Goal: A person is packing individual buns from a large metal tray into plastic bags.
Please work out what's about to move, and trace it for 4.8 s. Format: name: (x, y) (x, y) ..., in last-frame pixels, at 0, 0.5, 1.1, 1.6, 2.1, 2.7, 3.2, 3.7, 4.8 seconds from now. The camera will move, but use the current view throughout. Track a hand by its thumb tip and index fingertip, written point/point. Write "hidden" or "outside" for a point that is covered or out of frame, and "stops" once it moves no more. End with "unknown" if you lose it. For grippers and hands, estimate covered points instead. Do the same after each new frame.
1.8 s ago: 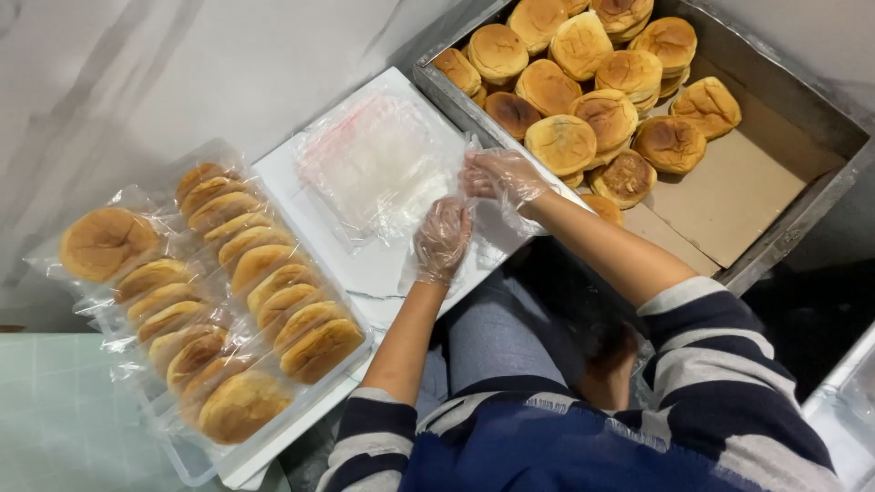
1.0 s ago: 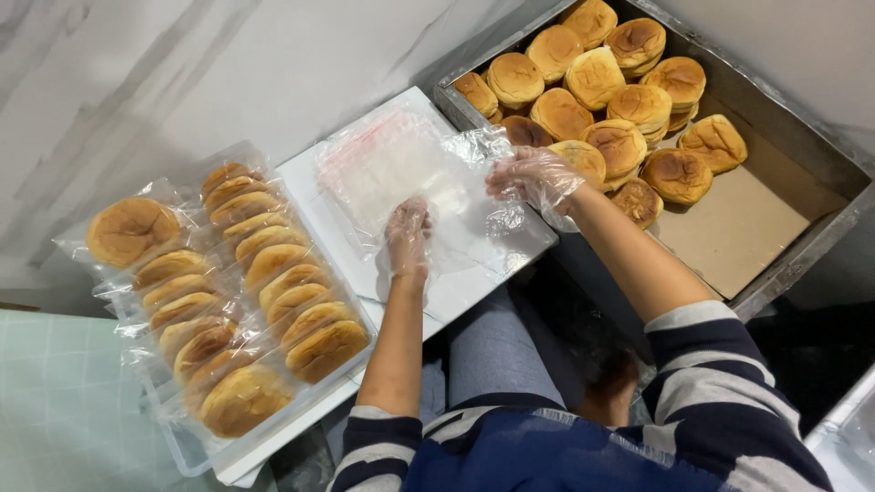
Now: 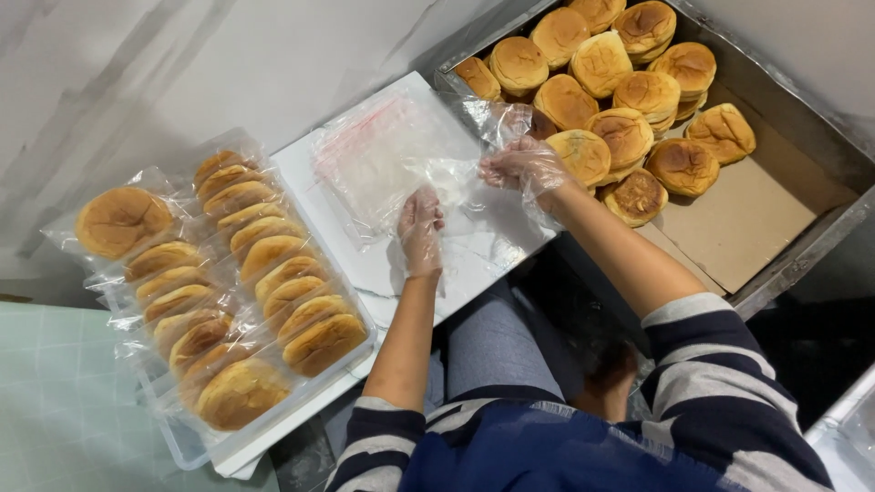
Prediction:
clear plastic bag: (468, 161) (451, 183) (459, 197) (461, 211) (462, 205) (459, 201) stops
left hand: (429, 197)/(427, 193) (359, 205)/(404, 172) (397, 189)/(405, 165) (402, 195)/(405, 168) (400, 190)/(407, 165) (404, 190)/(407, 164) (402, 190)/(407, 164) (379, 184)/(403, 159) (401, 191)/(407, 171)
right hand: (490, 159)/(508, 153) (491, 177)/(492, 167) (490, 170)/(485, 167) (473, 182)/(472, 178) (491, 175)/(496, 175) (481, 191)/(488, 185) (485, 190)/(486, 182) (483, 185)/(476, 187) (480, 202)/(479, 193)

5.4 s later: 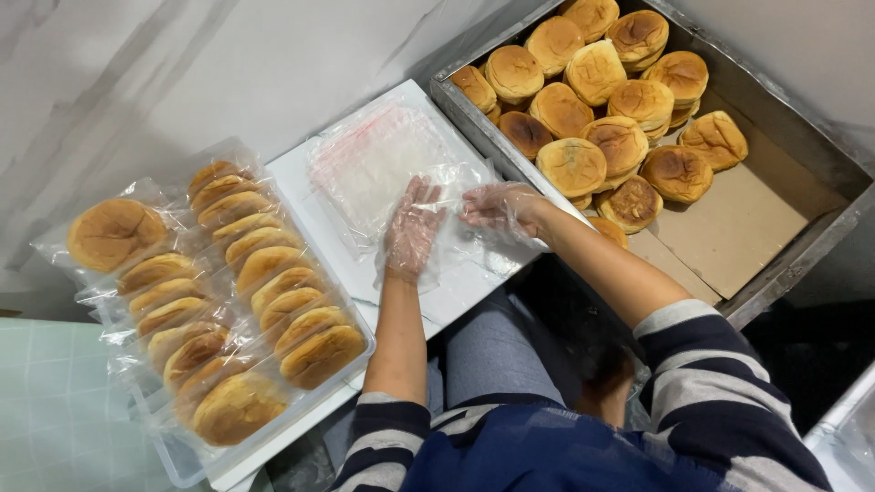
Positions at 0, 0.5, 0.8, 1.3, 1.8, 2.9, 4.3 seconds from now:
clear plastic bag: (454, 212) (457, 218) (457, 221) (456, 219) (453, 221) (441, 211) (430, 218)
left hand: (406, 200)/(415, 177) (398, 200)/(407, 176) (399, 198)/(405, 174) (393, 197)/(404, 177) (380, 206)/(413, 178) (367, 206)/(392, 187) (372, 198)/(377, 190)
right hand: (477, 204)/(466, 194) (475, 176)/(467, 187) (472, 173)/(464, 185) (478, 197)/(480, 189) (481, 187)/(482, 182) (478, 187)/(464, 153) (477, 185)/(459, 172)

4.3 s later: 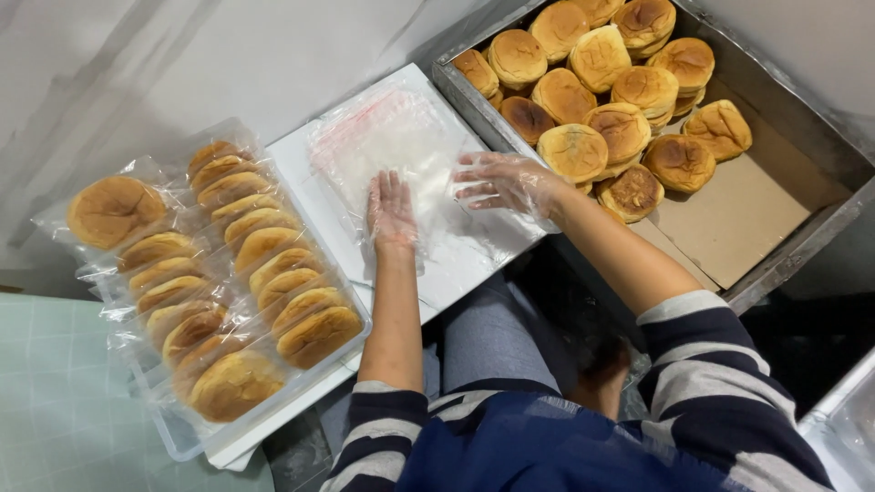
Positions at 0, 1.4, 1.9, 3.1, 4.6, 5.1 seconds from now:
round golden bun: hidden (609, 215) (622, 203) (620, 199) (616, 202) (618, 206)
right hand: (478, 171)/(460, 157) (595, 212)/(601, 203) (618, 209)/(627, 194) (615, 187)/(624, 215) (612, 212)/(640, 200) (607, 213)/(638, 208)

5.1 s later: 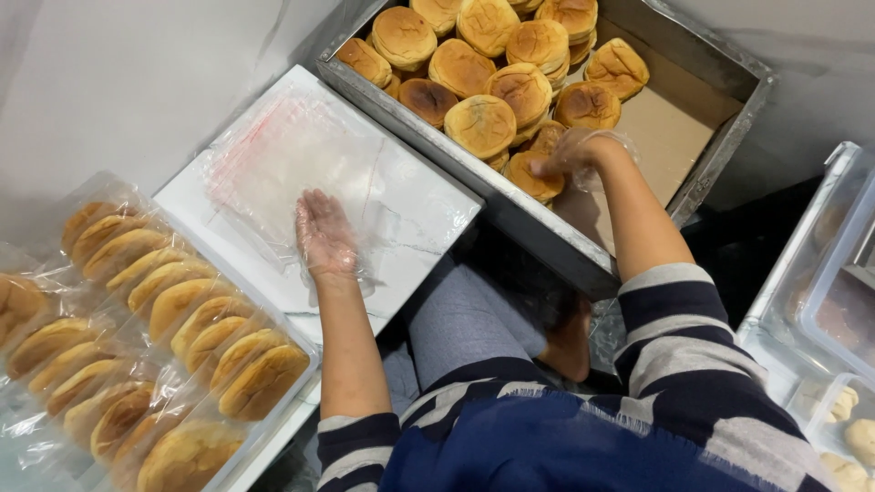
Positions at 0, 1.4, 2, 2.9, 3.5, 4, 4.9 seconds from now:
clear plastic bag: (344, 212) (351, 203) (353, 196) (365, 192) (388, 209) (393, 214) (354, 167)
round golden bun: (536, 174) (548, 155) (440, 173) (366, 166) (394, 193) (382, 213) (340, 185)
left hand: (297, 212)/(300, 201) (298, 207)/(301, 196) (296, 196)/(299, 185) (313, 196)/(319, 173) (275, 224)/(336, 184) (318, 201)/(345, 177) (321, 189)/(319, 184)
right hand: (529, 180)/(559, 168) (558, 158)/(565, 138) (460, 155)/(449, 143) (392, 169)/(404, 161) (410, 173)/(405, 159) (413, 196)/(406, 189) (397, 156)/(405, 155)

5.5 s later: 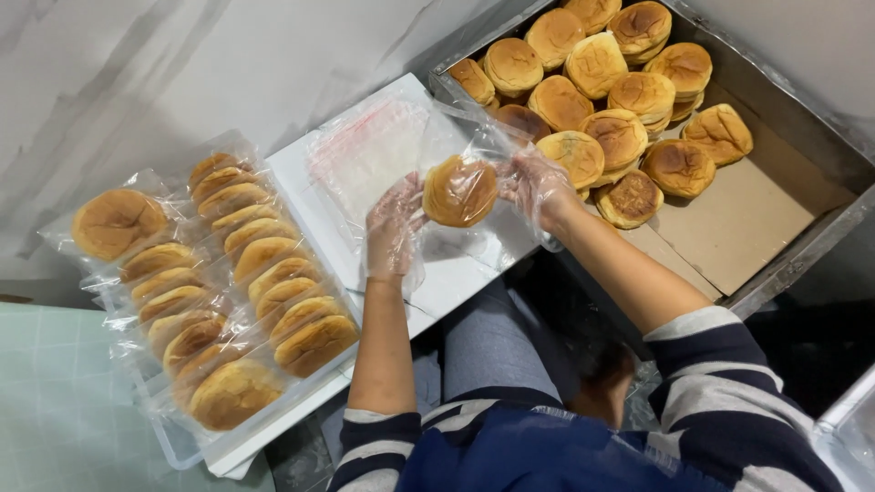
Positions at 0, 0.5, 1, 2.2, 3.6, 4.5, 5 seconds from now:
clear plastic bag: (462, 178) (454, 196) (454, 198) (465, 201) (117, 240) (115, 227) (127, 235)
round golden bun: (459, 190) (453, 206) (455, 205) (466, 201) (118, 241) (115, 227) (128, 236)
left hand: (405, 192)/(412, 176) (407, 189)/(404, 185) (402, 196)/(399, 196) (390, 202)/(395, 193) outside (85, 319)/(83, 312) (16, 272)/outside
right hand: (518, 154)/(524, 157) (510, 155)/(520, 155) (505, 167)/(504, 158) (489, 151)/(490, 156) (86, 202)/(98, 202) (90, 199)/(104, 200) (113, 219)/(136, 218)

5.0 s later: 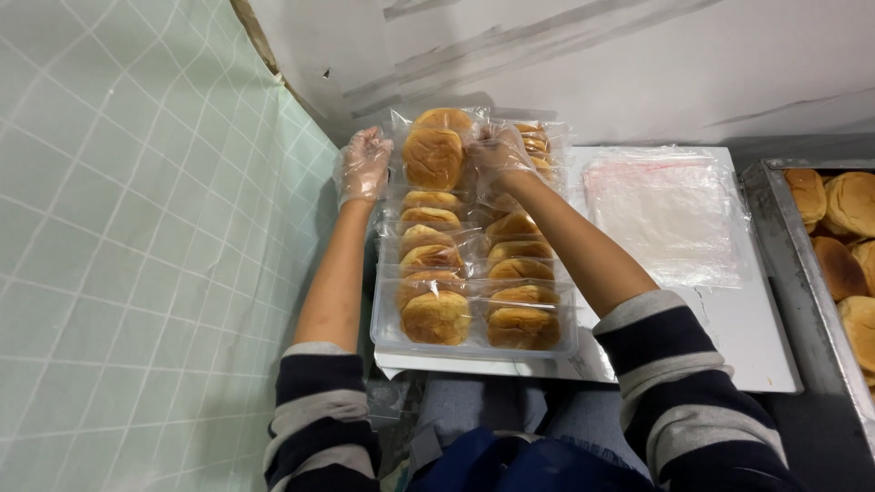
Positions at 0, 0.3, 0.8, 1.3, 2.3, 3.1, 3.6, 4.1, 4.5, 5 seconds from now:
left hand: (388, 142)/(375, 131) (392, 147)/(379, 133) (603, 247)/(575, 197) (694, 302)/(700, 296) (543, 227)/(604, 174) (672, 240)/(632, 175) (659, 240)/(621, 177) (669, 254)/(627, 190) (689, 269)/(629, 194) (698, 294)/(639, 209)
right hand: (462, 148)/(471, 155) (473, 150)/(474, 152) (656, 146)/(589, 132) (694, 214)/(682, 192) (602, 316)/(607, 317) (639, 316)/(645, 314) (611, 323)/(648, 299) (634, 339)/(639, 334) (637, 347)/(641, 337) (768, 291)/(754, 271)

